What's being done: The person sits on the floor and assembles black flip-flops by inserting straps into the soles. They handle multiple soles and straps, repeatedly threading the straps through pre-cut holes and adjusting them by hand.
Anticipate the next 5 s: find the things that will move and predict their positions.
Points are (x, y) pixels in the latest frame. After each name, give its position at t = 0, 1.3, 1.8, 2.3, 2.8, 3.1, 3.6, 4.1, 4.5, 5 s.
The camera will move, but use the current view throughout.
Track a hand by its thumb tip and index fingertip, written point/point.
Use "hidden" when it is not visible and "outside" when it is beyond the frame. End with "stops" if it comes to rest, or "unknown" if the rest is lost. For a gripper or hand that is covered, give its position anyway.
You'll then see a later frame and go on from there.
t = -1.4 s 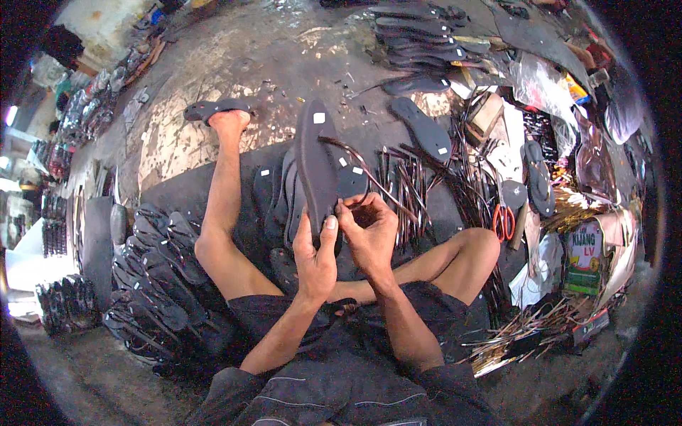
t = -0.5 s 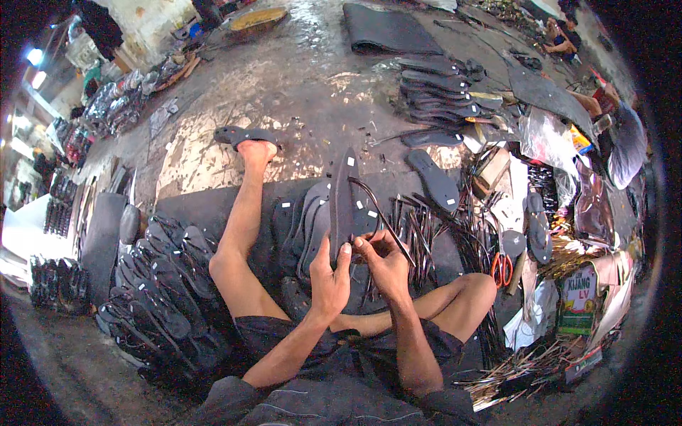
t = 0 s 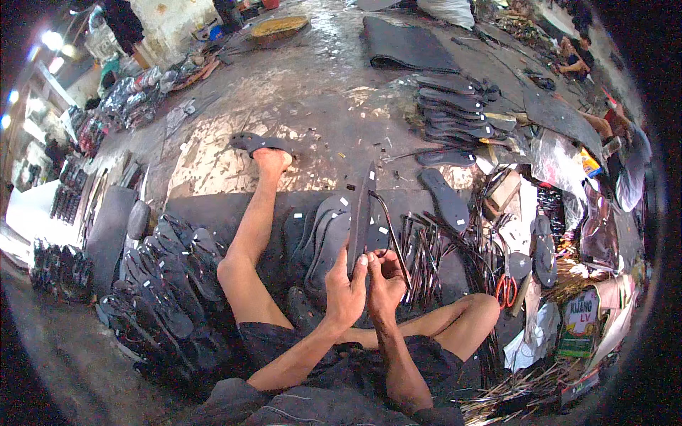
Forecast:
black flip-flop sole: (360, 218) (348, 226) (366, 242) (367, 245) (323, 228) (339, 235) (348, 248) (344, 239) (341, 238) (365, 254)
glossy brown strap pair: (388, 224) (379, 231) (368, 233) (368, 235) (360, 273) (364, 252) (371, 256) (363, 255) (360, 255) (362, 249)
left hand: (364, 257)/(355, 242) (354, 260)/(345, 247) (351, 260)/(367, 255) (351, 262)/(364, 253) (333, 234)/(321, 214) (350, 247)/(344, 242) (356, 257)/(348, 245) (351, 257)/(342, 246) (347, 257)/(339, 243) (358, 266)/(354, 246)
right hand: (370, 255)/(375, 256) (358, 251)/(363, 257) (377, 268)/(363, 264) (394, 275)/(411, 249) (394, 235)/(386, 229) (372, 246)/(378, 238) (367, 257)/(372, 242) (370, 248)/(371, 236) (365, 247)/(370, 232) (369, 256)/(370, 229)

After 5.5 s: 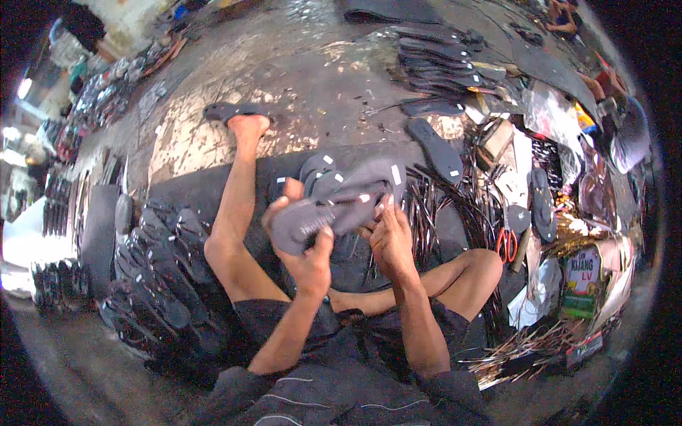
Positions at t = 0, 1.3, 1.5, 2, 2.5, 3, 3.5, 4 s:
black flip-flop sole: (339, 204) (239, 233) (151, 301) hidden hidden hidden hidden hidden
glossy brown strap pair: (350, 202) (240, 231) hidden hidden hidden hidden hidden hidden
glossy brown strap pair: hidden hidden hidden (398, 185) (370, 222) (361, 224) (357, 218) (353, 247)
left hand: (321, 223)/(293, 202) (252, 265)/(226, 247) (155, 312)/(135, 309) (221, 218)/(219, 205) (359, 223)/(357, 209) (355, 228)/(347, 213) (355, 228)/(351, 210) (338, 234)/(341, 230)
right hand: (385, 201)/(376, 194) (335, 251)/(334, 248) (407, 184)/(413, 186) (401, 184)/(404, 181) (381, 221)/(388, 218) (374, 228)/(372, 214) (366, 229)/(367, 217) (349, 246)/(349, 234)

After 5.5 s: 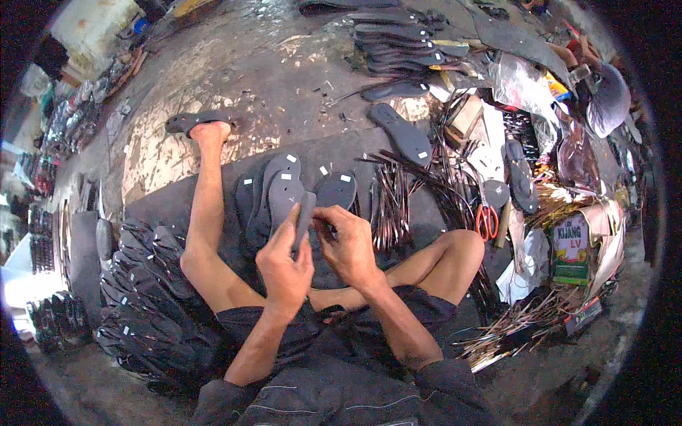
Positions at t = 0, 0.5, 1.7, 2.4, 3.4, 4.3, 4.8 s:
black flip-flop sole: (304, 220) (315, 217) (309, 207) (274, 182) (297, 200) (263, 196) (282, 203)
glossy brown strap pair: (323, 227) (335, 231) (345, 191) (318, 155) (312, 178) (310, 209) (314, 216)
left hand: (305, 237)/(299, 208) (313, 234)/(309, 206) (301, 255)/(296, 208) (287, 220)/(290, 198) (297, 228)/(307, 208) (285, 210)/(275, 195) (298, 217)/(286, 205)
right hand: (315, 225)/(318, 215) (330, 229)/(324, 212) (360, 200)/(352, 182) (323, 209)/(328, 200) (353, 221)/(359, 200) (315, 203)/(318, 191) (318, 205)/(317, 192)

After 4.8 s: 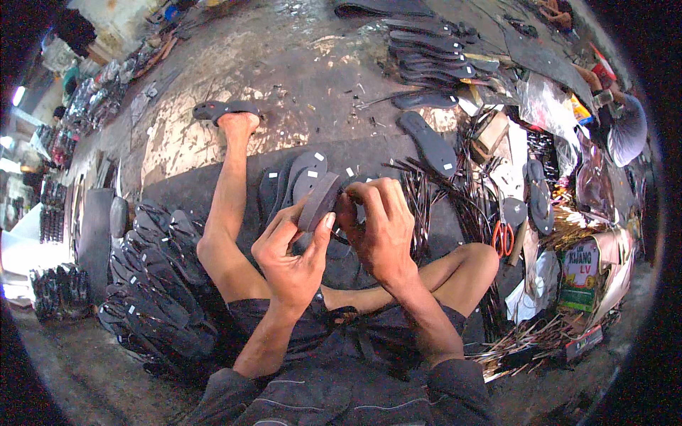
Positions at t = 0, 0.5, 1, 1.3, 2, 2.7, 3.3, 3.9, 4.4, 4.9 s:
black flip-flop sole: (319, 202) (316, 213) (324, 208) (294, 210) (142, 294) hidden hidden hidden hidden hidden
glossy brown strap pair: (341, 218) (339, 218) (326, 213) (319, 211) (137, 290) hidden hidden hidden hidden hidden
glossy brown strap pair: hidden hidden hidden hidden hidden hidden (439, 206) (392, 215) (291, 213) (365, 225)
left hand: (326, 218)/(315, 204) (324, 223)/(313, 203) (320, 230)/(318, 204) (274, 231)/(254, 215) (168, 321)/(181, 316) (314, 204)/(307, 181) (378, 181)/(373, 179) (392, 186)/(391, 179) (252, 176)/(252, 162) (342, 227)/(343, 208)
right hand: (345, 208)/(347, 195) (342, 203)/(345, 198) (341, 210)/(358, 175) (341, 208)/(364, 170) (337, 220)/(342, 190) (398, 204)/(405, 203) (448, 179)/(440, 180) (420, 200)/(419, 202) (368, 234)/(369, 235) (383, 219)/(382, 210)

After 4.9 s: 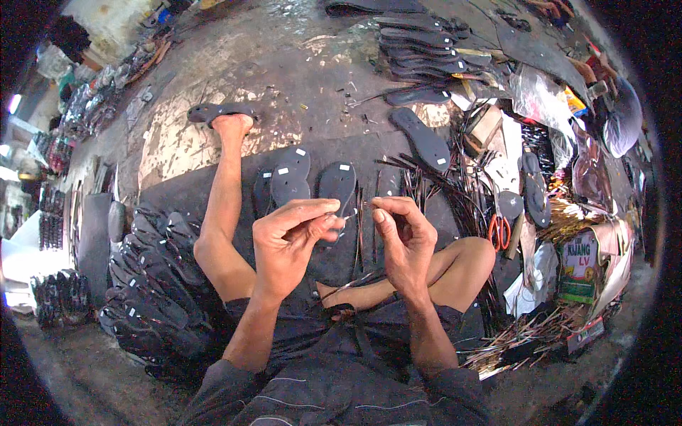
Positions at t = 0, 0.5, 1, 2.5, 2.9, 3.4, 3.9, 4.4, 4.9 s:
black flip-flop sole: (291, 181) (291, 181) (289, 197) (338, 212) (338, 207) (350, 214) (314, 196) (311, 176) (309, 172)
glossy brown strap pair: (357, 218) (339, 213) (428, 229) (350, 225) (349, 221) (364, 239) (358, 193) (349, 156) (352, 169)
left hand: (334, 220)/(335, 202) (338, 221)/(335, 206) (288, 201)/(270, 189) (334, 226)/(333, 197) (337, 228)/(338, 195) (334, 240)/(322, 186) (292, 244)/(297, 200) (319, 217)/(321, 197) (325, 214)/(321, 194)
right hand: (375, 213)/(374, 203) (342, 230)/(340, 212) (355, 210)/(363, 203) (353, 224)/(350, 213) (357, 227)/(356, 216) (364, 218)/(360, 213) (384, 209)/(381, 194) (358, 207)/(356, 206) (342, 213)/(354, 208)

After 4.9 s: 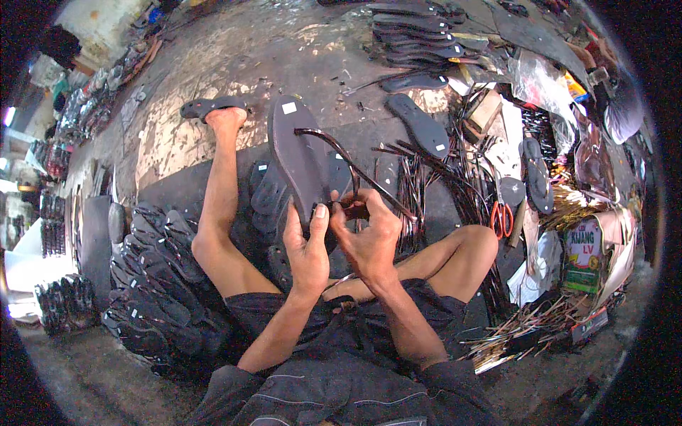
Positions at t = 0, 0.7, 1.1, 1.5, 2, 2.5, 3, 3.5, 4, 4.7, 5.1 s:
black flip-flop sole: (300, 165) (322, 168) (287, 154) (322, 186) (338, 198) (295, 178) (309, 200) (360, 206) (359, 217) (308, 209) (136, 271)
glossy brown strap pair: (346, 160) (366, 162) (332, 149) (326, 170) (358, 193) (330, 197) (337, 190) (362, 196) (367, 202) (304, 193) (134, 268)
left hand: (319, 207)/(315, 187) (326, 216)/(318, 192) (311, 198)/(310, 182) (312, 200)/(326, 183) (318, 232)/(310, 198) (310, 191)/(301, 178) (319, 207)/(308, 188) (344, 244)/(329, 214) (326, 252)/(336, 252) (316, 230)/(314, 209) (181, 298)/(162, 289)
right hand: (337, 205)/(349, 200) (331, 205)/(340, 198) (329, 197)/(335, 193) (352, 203)/(340, 202) (359, 208)/(365, 188) (339, 190)/(344, 178) (340, 199)/(339, 178) (383, 176)/(382, 157) (380, 181)/(380, 159) (353, 230)/(343, 223) (352, 211)/(353, 197)

